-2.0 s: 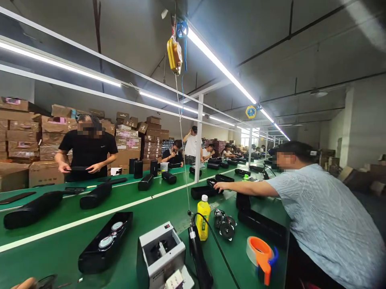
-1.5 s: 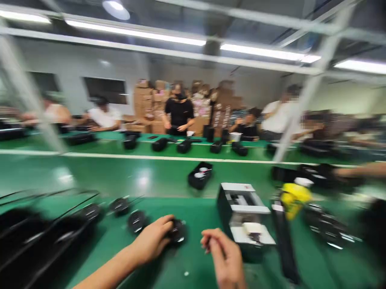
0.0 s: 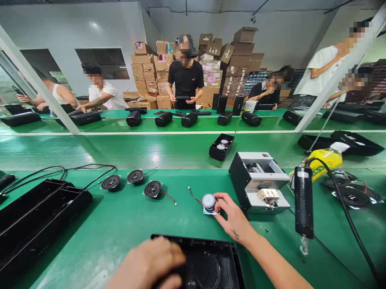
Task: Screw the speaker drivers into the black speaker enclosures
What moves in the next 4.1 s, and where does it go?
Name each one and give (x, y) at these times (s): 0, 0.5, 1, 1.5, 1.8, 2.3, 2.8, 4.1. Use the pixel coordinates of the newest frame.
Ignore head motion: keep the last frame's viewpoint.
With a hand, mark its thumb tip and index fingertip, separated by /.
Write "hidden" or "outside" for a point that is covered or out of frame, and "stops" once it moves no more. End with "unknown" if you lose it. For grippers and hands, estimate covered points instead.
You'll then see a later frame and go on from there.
black speaker enclosure: (199, 267) (191, 264) stops
round speaker driver with red wire: (209, 204) (212, 204) (222, 196) (237, 233) (221, 271) (211, 269) stops
round speaker driver with red wire: (153, 190) (154, 185) (148, 206) (142, 209) (159, 261) (179, 262) (181, 261) (180, 256)
left hand: (182, 270)/(186, 260) (159, 186)/(153, 184) (151, 211)/(145, 197) (143, 216)/(146, 205) (156, 271)/(165, 244) (175, 277)/(184, 261) (170, 276)/(182, 266) (179, 271)/(185, 254)
right hand: (212, 210)/(213, 207) (210, 208)/(210, 196) (219, 195)/(219, 190) (243, 238)/(230, 215) outside/(210, 259) (210, 273)/(208, 256) (215, 269)/(207, 252) (213, 274)/(209, 252)

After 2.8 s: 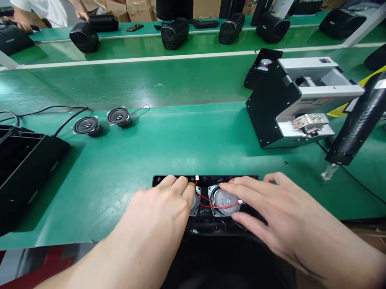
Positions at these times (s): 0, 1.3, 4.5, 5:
black speaker enclosure: (205, 206) (205, 206) (205, 206) (239, 175)
round speaker driver with red wire: (226, 201) (226, 202) (251, 174) (251, 174)
left hand: (180, 211)/(192, 202) (189, 207)/(194, 192) unknown

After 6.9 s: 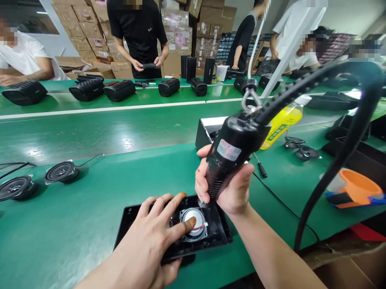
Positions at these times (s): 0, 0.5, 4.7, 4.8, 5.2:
black speaker enclosure: (174, 229) (175, 229) (159, 247) (163, 242) (170, 237)
black electric screwdriver: (228, 158) (221, 160) hidden hidden (183, 178)
left hand: (177, 251)/(196, 223) (175, 249)/(196, 222) (180, 279)/(176, 231) outside/(182, 231) (179, 270)/(186, 221)
right hand: (249, 159)/(197, 154) (239, 171)/(194, 176) unknown

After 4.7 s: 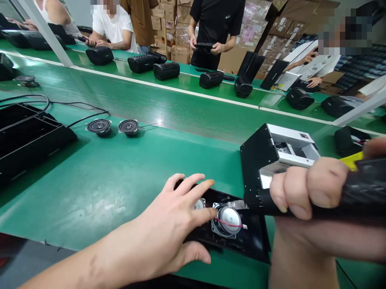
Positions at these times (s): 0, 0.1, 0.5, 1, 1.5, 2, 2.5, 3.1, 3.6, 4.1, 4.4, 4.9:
black speaker enclosure: (217, 221) (215, 218) (216, 218) (216, 219) (215, 218) (216, 219) (215, 218) (214, 214) (213, 214) (225, 219) stops
black electric screwdriver: hidden hidden (283, 172) (275, 172) (275, 171) (277, 171) (277, 171) (293, 157) (281, 160) hidden hidden hidden
left hand: (215, 255)/(217, 215) (212, 267)/(220, 217) (205, 248)/(224, 212) (207, 245)/(224, 212) (206, 244)/(223, 212) (207, 243)/(224, 211) (207, 243)/(224, 212) (207, 241)/(223, 212) (206, 241)/(223, 213) (222, 247)/(236, 218) (214, 239)/(237, 208) (194, 221)/(214, 209)

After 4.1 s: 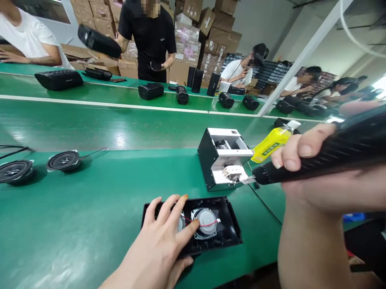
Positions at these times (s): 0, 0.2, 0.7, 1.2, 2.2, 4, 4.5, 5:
black electric screwdriver: (329, 153) (333, 129) (324, 141) (293, 146) (216, 157) (316, 134) (337, 146) (242, 151)
left hand: (194, 256)/(200, 221) (187, 252)/(198, 212) (164, 243)/(180, 222) (167, 244)/(179, 226) (170, 245)/(180, 225) unknown

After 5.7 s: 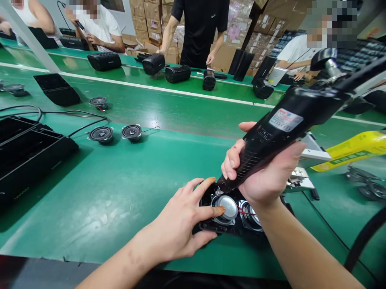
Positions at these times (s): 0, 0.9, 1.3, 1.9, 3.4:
black electric screwdriver: (277, 134) (278, 134) (279, 138) (275, 139) (360, 164)
left hand: (213, 235)/(227, 213) (213, 236)/(226, 213) (213, 234)/(226, 212) (213, 234)/(226, 212) (224, 227)/(232, 200)
right hand: (318, 136)/(241, 127) (312, 139)/(238, 128) (315, 143)/(240, 132) (314, 145)/(238, 135) unknown

